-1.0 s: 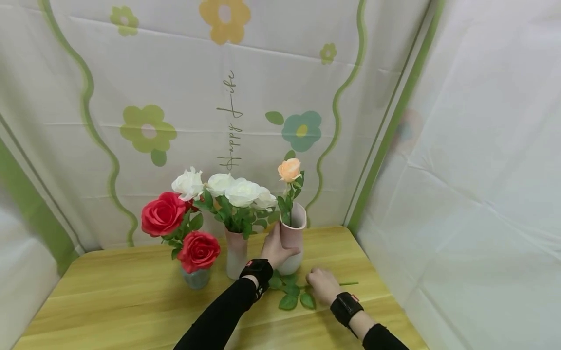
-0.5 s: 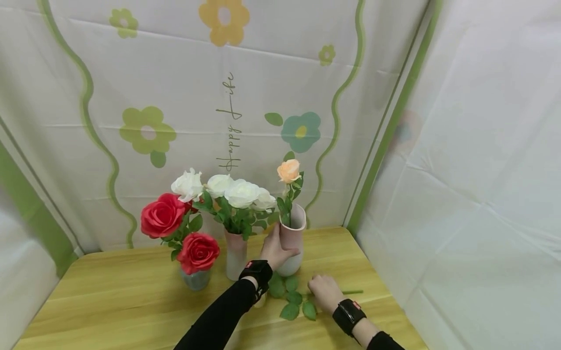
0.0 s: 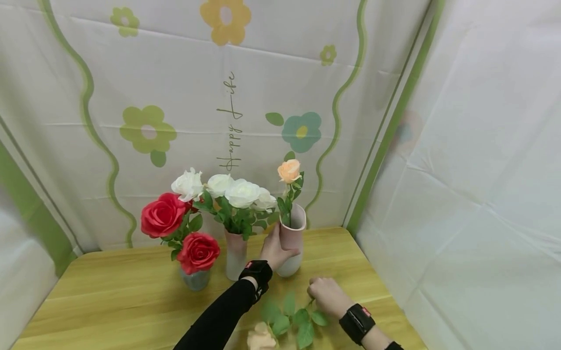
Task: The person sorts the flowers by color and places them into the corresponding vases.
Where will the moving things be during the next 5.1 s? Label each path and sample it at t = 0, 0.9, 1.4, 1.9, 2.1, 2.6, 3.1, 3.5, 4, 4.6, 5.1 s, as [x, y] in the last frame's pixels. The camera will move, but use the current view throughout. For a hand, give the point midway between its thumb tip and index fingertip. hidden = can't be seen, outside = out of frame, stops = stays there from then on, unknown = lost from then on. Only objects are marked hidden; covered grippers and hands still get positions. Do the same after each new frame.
peach rose with leafy stem: [288, 319] [294, 315] [313, 314] [382, 243] [400, 237] [420, 237] [390, 225] [351, 203] [310, 177] [283, 200] [289, 198]
right hand: [318, 300] [311, 291] [316, 272] [332, 254] [340, 247] [353, 233] [333, 230] [314, 222] [299, 215] [296, 216] [306, 230]

